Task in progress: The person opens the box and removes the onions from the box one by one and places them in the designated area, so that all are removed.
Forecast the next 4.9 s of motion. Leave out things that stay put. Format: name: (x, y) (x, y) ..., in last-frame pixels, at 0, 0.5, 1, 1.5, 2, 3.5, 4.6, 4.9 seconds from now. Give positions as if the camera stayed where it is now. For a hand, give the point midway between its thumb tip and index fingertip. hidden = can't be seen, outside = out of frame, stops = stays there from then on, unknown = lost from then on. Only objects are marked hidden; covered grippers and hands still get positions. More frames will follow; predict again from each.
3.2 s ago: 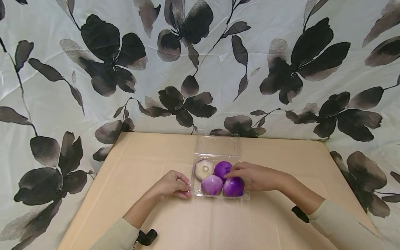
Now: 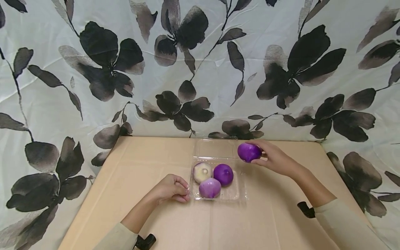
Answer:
clear plastic clamshell box: (218, 173) (215, 176) (213, 182) (212, 181) (215, 177) (216, 176) (213, 181) (213, 181)
dark purple onion: (249, 152) (256, 148) (259, 150) (257, 151) (254, 148) (253, 148) (252, 153) (252, 153)
left hand: (187, 193) (183, 196) (178, 201) (178, 200) (182, 197) (184, 195) (178, 200) (178, 200)
right hand: (249, 153) (256, 146) (260, 147) (260, 148) (259, 144) (256, 146) (260, 151) (257, 150)

